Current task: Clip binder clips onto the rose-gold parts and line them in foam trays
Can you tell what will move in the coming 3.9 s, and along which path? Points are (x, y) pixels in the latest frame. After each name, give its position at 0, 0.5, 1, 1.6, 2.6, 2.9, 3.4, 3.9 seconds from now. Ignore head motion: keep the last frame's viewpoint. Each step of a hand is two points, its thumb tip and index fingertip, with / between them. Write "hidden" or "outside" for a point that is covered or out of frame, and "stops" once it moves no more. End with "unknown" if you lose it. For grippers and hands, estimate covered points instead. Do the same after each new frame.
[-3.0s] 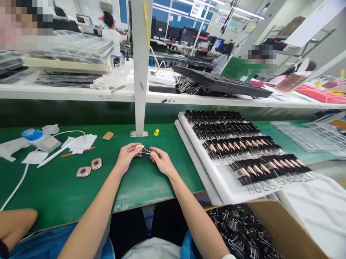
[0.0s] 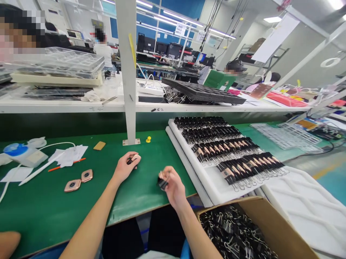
rose-gold watch case: (135, 158) (136, 158) (139, 162) (135, 160) (136, 165) (137, 164) (135, 166) (194, 182)
black binder clip: (130, 161) (129, 162) (132, 163) (127, 161) (129, 164) (129, 164) (127, 165) (187, 171)
black binder clip: (162, 183) (143, 154) (145, 157) (145, 160) (143, 164) (143, 164) (141, 165) (201, 195)
left hand: (142, 158)/(139, 155) (141, 158)/(138, 154) (144, 163)/(143, 159) (139, 161)/(138, 157) (140, 165)/(140, 161) (140, 165)/(141, 160) (140, 164)/(141, 161) (131, 150)/(134, 150)
right hand: (169, 174)/(165, 174) (148, 150)/(148, 150) (145, 155)/(145, 156) (148, 158)/(148, 162) (146, 162)/(147, 166) (147, 161)/(147, 166) (145, 162)/(145, 163) (197, 180)/(196, 176)

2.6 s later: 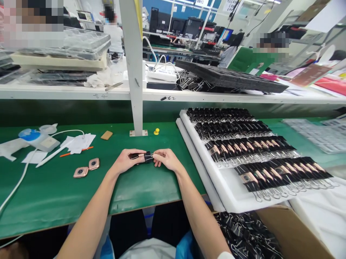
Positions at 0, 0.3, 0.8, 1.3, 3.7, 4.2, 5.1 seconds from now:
rose-gold watch case: (141, 158) (142, 157) (140, 159) (206, 186) hidden hidden hidden
black binder clip: (134, 156) (134, 156) (132, 157) (198, 173) hidden hidden hidden
black binder clip: (148, 157) (148, 157) (146, 158) (213, 203) hidden hidden hidden
rose-gold watch case: (94, 164) (94, 164) (94, 164) (94, 164) (93, 165) (101, 159) (141, 148)
left hand: (145, 158)/(146, 153) (145, 158)/(146, 153) (144, 158)/(146, 154) (136, 142)/(140, 142) (95, 165)/(92, 162) (106, 160)/(103, 156) (141, 146)/(142, 143)
right hand: (152, 155)/(153, 159) (152, 155)/(153, 159) (150, 156)/(150, 156) (210, 186)/(208, 179) unknown

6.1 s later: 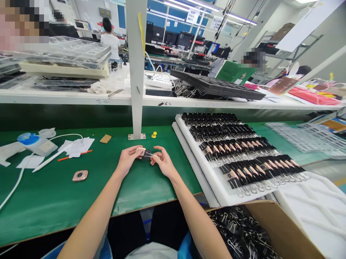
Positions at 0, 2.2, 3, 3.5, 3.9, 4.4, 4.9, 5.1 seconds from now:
rose-gold watch case: (141, 152) (137, 149) (141, 152) (143, 155) (144, 157) (145, 161) stops
black binder clip: (147, 155) (135, 157) (135, 158) (137, 160) stops
black binder clip: hidden (207, 220) (154, 152) (156, 159) (155, 160) (151, 162) stops
left hand: (143, 149)/(143, 146) (140, 147)/(139, 145) (142, 151)/(143, 146) (146, 154)/(145, 150) (146, 155)/(146, 152) (148, 159)/(149, 155) stops
right hand: (153, 155)/(154, 148) (195, 207)/(204, 211) (159, 152)/(157, 156) (162, 154)/(158, 158) (161, 156)/(157, 159) (156, 159)/(151, 160) stops

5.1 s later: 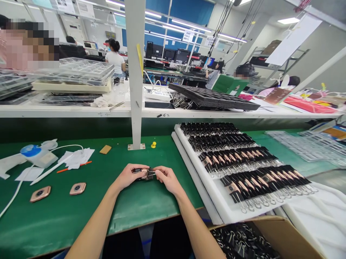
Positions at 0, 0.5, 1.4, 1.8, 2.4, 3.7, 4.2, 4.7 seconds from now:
rose-gold watch case: (144, 173) (144, 174) (243, 194) (242, 199) (231, 190) hidden hidden hidden
black binder clip: (137, 171) (137, 172) (236, 197) (236, 194) (226, 183) hidden hidden hidden
black binder clip: (151, 174) (151, 175) (251, 204) (249, 210) (237, 198) hidden hidden hidden
black smartphone: hidden hidden hidden hidden hidden (153, 102) (154, 100) (161, 140)
left hand: (147, 172)/(149, 168) (147, 172)/(149, 168) (141, 158)/(144, 156) (142, 159)/(144, 157) (143, 161)/(146, 159) (139, 160)/(142, 161) (138, 160)/(142, 161) (139, 159)/(142, 159)
right hand: (155, 171)/(152, 172) (154, 171)/(151, 172) (243, 202)/(248, 201) (239, 198)/(243, 198) (233, 197)/(240, 195) (150, 104)/(158, 101) (154, 100)/(162, 97) (168, 133)/(163, 132)

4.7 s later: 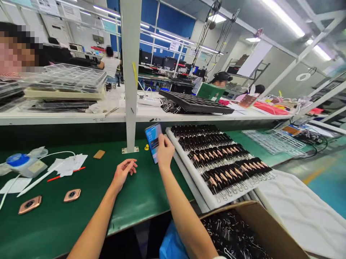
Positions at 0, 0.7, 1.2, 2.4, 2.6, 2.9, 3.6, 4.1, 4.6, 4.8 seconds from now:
black smartphone: (155, 142) (127, 160) (129, 162) (134, 164) (134, 164) (134, 164) (133, 165) stops
left hand: (135, 161)/(137, 160) (116, 157)/(130, 153) (119, 155)/(134, 153) (124, 155)/(141, 158) stops
right hand: (161, 135)/(156, 134) (133, 158)/(132, 151) (138, 160)/(136, 154) (143, 156)/(144, 164) (143, 156)/(144, 164) (143, 156)/(144, 164) (142, 156)/(143, 164) stops

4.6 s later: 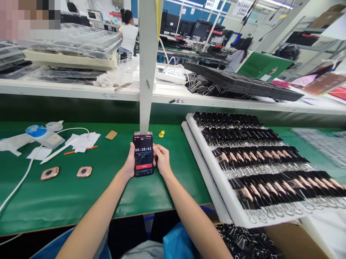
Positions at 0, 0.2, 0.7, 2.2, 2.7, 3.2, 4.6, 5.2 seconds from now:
black smartphone: (143, 155) (143, 155) (143, 155) (173, 92) (164, 95) (168, 90) hidden hidden
white plastic stick: (56, 153) (56, 153) (56, 153) (56, 153) (56, 153) (56, 153) (54, 158) (77, 154)
left hand: (133, 141)/(154, 146) (133, 141)/(154, 145) (134, 141)/(154, 145) (144, 149)/(148, 150) (90, 173)/(81, 169) (90, 175)/(83, 172) (99, 174)/(96, 163) (99, 176)/(96, 165)
right hand: (153, 145)/(153, 152) (153, 145)/(153, 152) (153, 145)/(153, 152) (176, 94)/(171, 94) (165, 92)/(167, 95) (162, 92)/(173, 94) (65, 157)/(58, 153) (79, 155)/(82, 152)

